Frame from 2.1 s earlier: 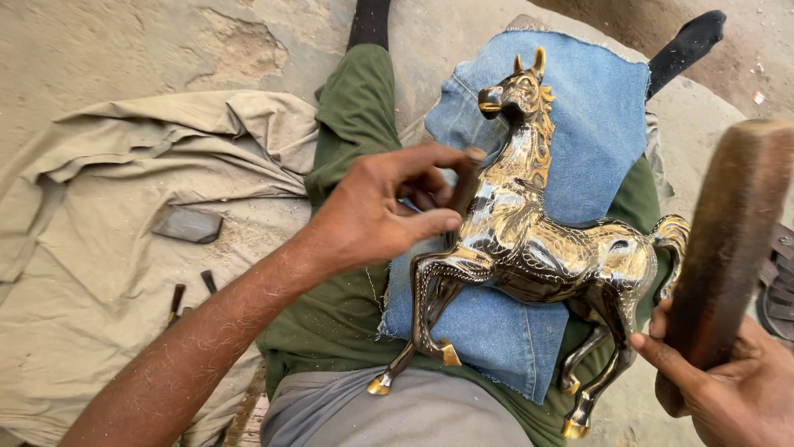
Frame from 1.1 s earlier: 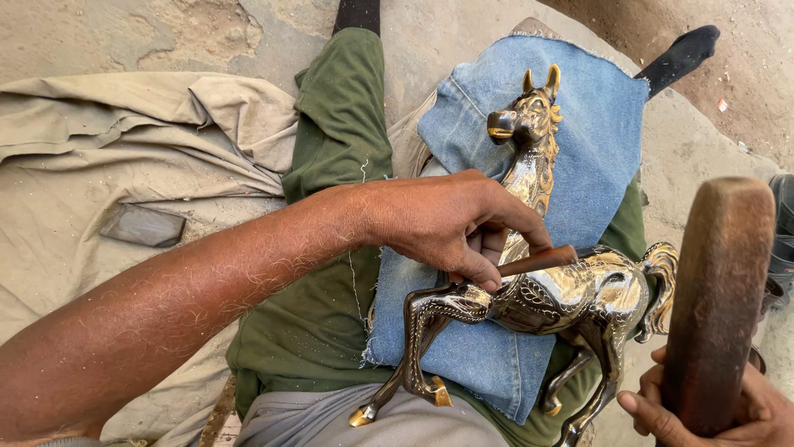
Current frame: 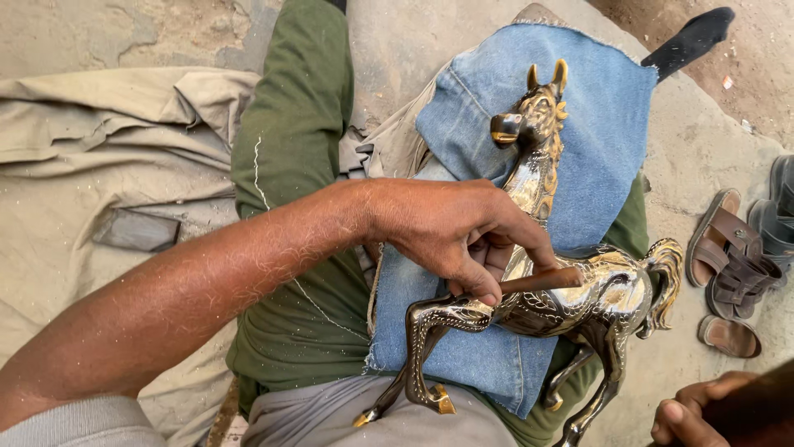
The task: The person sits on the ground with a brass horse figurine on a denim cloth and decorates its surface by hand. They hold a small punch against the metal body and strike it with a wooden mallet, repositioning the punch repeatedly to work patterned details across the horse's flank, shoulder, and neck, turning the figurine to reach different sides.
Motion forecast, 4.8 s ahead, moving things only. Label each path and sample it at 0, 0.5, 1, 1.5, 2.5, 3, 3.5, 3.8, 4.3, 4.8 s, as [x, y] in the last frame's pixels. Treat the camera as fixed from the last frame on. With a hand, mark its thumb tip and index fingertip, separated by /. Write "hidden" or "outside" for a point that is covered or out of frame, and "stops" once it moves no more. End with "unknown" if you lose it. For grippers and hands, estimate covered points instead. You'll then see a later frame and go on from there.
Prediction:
small brown-handled punch: [538, 282] [537, 288] [532, 275] [532, 282] [522, 284] [519, 286] [520, 279] [518, 293] [517, 293] [511, 292]
wooden mallet: [757, 410] [648, 358] [762, 417] [762, 408] [709, 338] [699, 333] [738, 325] [753, 406] [743, 346] [646, 342]
left hand: [493, 308]/[555, 275] [487, 307]/[553, 277] [488, 305]/[549, 270] [487, 307]/[549, 270] [479, 308]/[546, 271] [474, 311]/[539, 272] [475, 308]/[538, 272] [467, 318]/[530, 283] [470, 319]/[534, 285] [464, 320]/[526, 284]
right hand: [661, 391]/[686, 396] [633, 410]/[659, 403] [692, 400]/[732, 391] [665, 397]/[687, 409] [672, 383]/[694, 386] [663, 388]/[692, 388] [665, 380]/[690, 390] [671, 389]/[696, 394] [637, 391]/[661, 381] [641, 390]/[670, 386]

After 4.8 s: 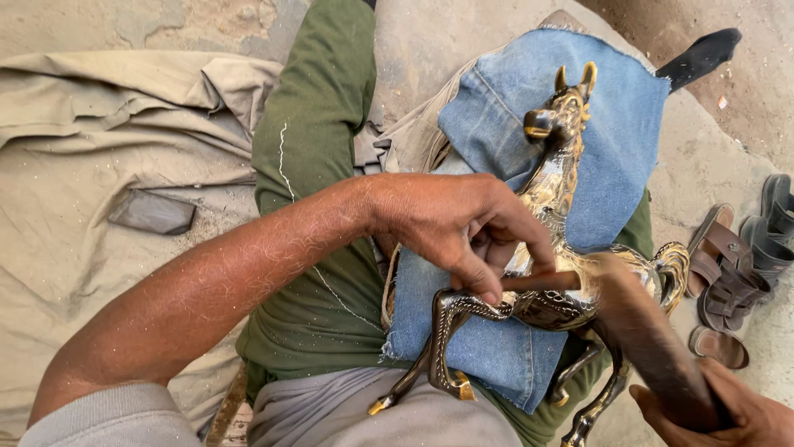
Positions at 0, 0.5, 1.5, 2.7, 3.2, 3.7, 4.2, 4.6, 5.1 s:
small brown-handled punch: [540, 282] [536, 282] [505, 170] [614, 180] [614, 181] [611, 185] [604, 189] stops
wooden mallet: [651, 341] [644, 336] [594, 329] [759, 349] [722, 279] [702, 273] [735, 256] [663, 270] [681, 279]
left hand: [494, 306]/[553, 275] [489, 308]/[548, 273] [497, 220]/[518, 153] [588, 183]/[631, 167] [639, 188]/[607, 178] [612, 191]/[614, 179] [579, 193]/[600, 180] [560, 196]/[606, 177] [558, 197]/[612, 177]
right hand: [646, 387]/[673, 384] [645, 391]/[666, 376] [604, 392]/[623, 371] [667, 356]/[705, 327] [648, 337]/[677, 312] [642, 324]/[675, 308] [640, 313]/[664, 292] [638, 341]/[662, 316] [643, 337]/[668, 316]

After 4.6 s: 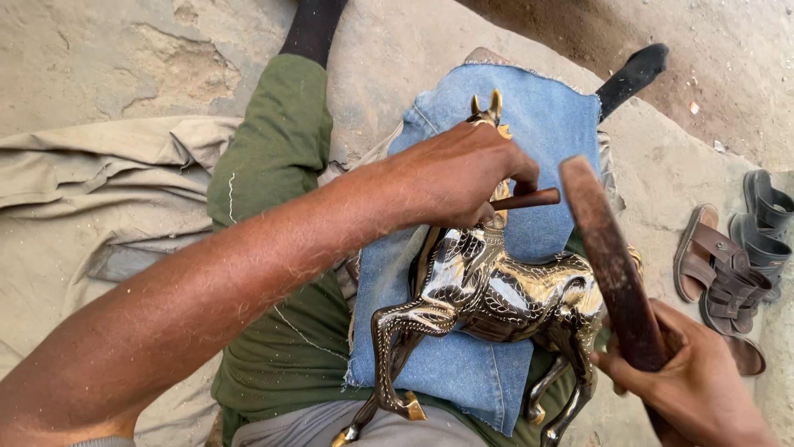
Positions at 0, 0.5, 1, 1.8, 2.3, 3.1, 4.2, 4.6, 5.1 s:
brass horse figurine: [506, 291] [506, 291] [506, 291] [506, 291] [506, 291] [506, 291] [510, 296] [507, 309] [490, 314]
small brown-handled punch: [525, 200] [524, 200] [522, 201] [512, 194] [503, 189] [505, 182] [461, 337] [457, 320] [408, 284]
wooden mallet: [618, 273] [634, 281] [709, 259] outside outside [648, 200] [641, 376] [643, 416] [611, 444]
left hand: [487, 209]/[526, 187] [485, 211]/[529, 186] [493, 216]/[526, 188] [489, 221]/[529, 177] [480, 219]/[527, 167] [478, 214]/[515, 166] [472, 362]/[470, 321] [459, 347]/[449, 313] [413, 320]/[401, 280]
right hand: [604, 349]/[625, 320] [605, 344]/[629, 320] [615, 342]/[637, 326] [634, 324]/[661, 303] [741, 333]/[785, 322] [643, 278]/[667, 244] [578, 402]/[591, 387] [562, 426]/[592, 409] outside/[560, 430]

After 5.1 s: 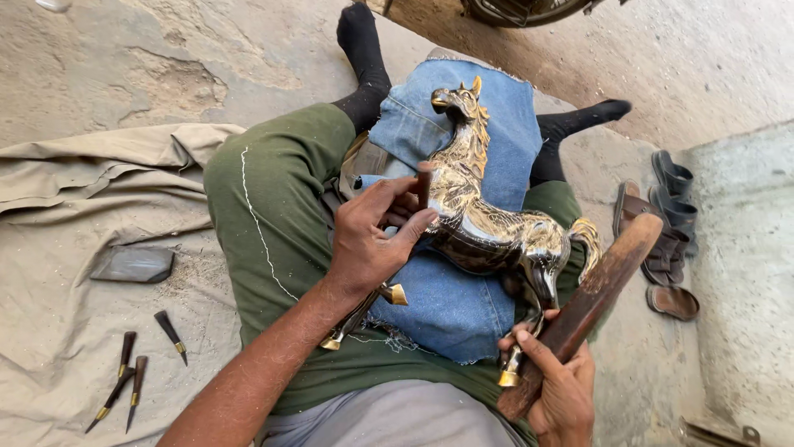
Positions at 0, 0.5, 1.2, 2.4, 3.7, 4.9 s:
brass horse figurine: [481, 228] [477, 227] [501, 240] stops
small brown-handled punch: [424, 187] [427, 194] [511, 232] [518, 223] [521, 234] [515, 225]
wooden mallet: [586, 310] [560, 309] [643, 315] [619, 320] [553, 293] [620, 349]
left hand: [431, 216]/[419, 185] [433, 215]/[428, 186] [499, 238]/[524, 223] [505, 229]/[530, 215] [516, 232]/[529, 227] [499, 223]/[530, 219]
right hand: [524, 336]/[547, 317] [527, 356]/[546, 344] [578, 373]/[596, 322] [579, 360]/[587, 319] [563, 369]/[564, 337] [578, 370]/[574, 335]

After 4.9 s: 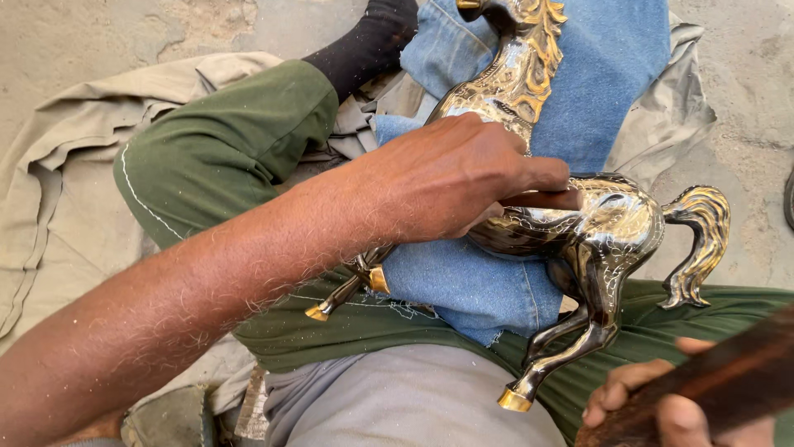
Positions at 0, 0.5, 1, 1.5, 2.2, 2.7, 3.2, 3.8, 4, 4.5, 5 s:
small brown-handled punch: [540, 200] [538, 205] [531, 195] [526, 193] [527, 189] [524, 179] [525, 176] [564, 171] [558, 188] [549, 195] [555, 199]
wooden mallet: [707, 387] [632, 293] [605, 272] [601, 271] [708, 255] [725, 250] [736, 237] [746, 324] [758, 269] [745, 265] [761, 286]
left hand: [514, 195]/[568, 191] [498, 199]/[570, 194] [489, 202]/[563, 182] [491, 200]/[558, 186] [486, 196]/[548, 174] [489, 199]/[550, 157] [499, 187]/[532, 158] [528, 194]/[578, 157] [547, 206]/[582, 175] [518, 211]/[577, 192] [526, 214]/[585, 191]
right hand: [627, 399]/[640, 347] [623, 392]/[638, 337] [612, 379]/[620, 337] [617, 387]/[623, 335] [638, 363]/[635, 323] [672, 335]/[659, 299] [686, 305]/[664, 263] [681, 364]/[682, 302] [686, 370]/[698, 336] [694, 372]/[717, 337] [649, 339]/[669, 304]

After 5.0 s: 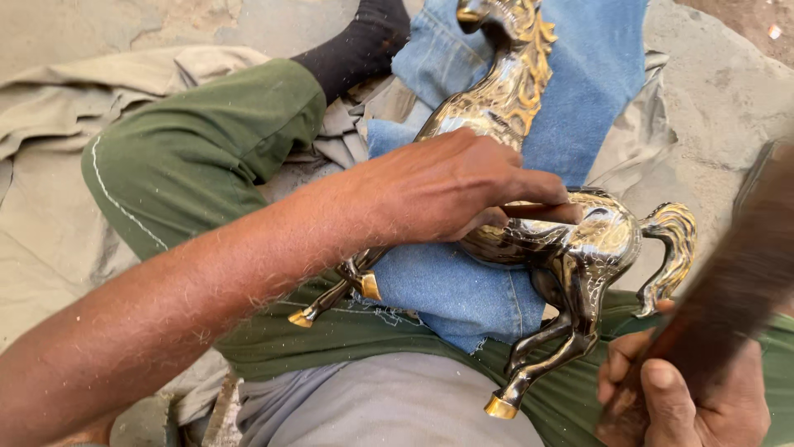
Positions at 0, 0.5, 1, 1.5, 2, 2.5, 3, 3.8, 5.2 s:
small brown-handled punch: [541, 212] [544, 212] [545, 212] [544, 209] [542, 202] [536, 198] [531, 198] [525, 188] [513, 174]
wooden mallet: [720, 298] [667, 253] [621, 271] [676, 278] [705, 340] [676, 297] [605, 280] [719, 337] [681, 232]
left hand: [513, 226]/[569, 206] [523, 209]/[564, 205] [546, 213]/[558, 205] [547, 210]/[555, 203] [535, 206]/[557, 193] [511, 205]/[558, 183] [499, 213]/[565, 191] [499, 208]/[554, 180] [492, 192]/[529, 148]
right hand: [621, 346]/[639, 313] [629, 341]/[634, 306] [623, 342]/[614, 302] [623, 362]/[620, 323] [613, 367]/[607, 329] [615, 369]/[610, 334] [613, 375]/[607, 338] [642, 362]/[629, 330] [644, 331]/[633, 291]

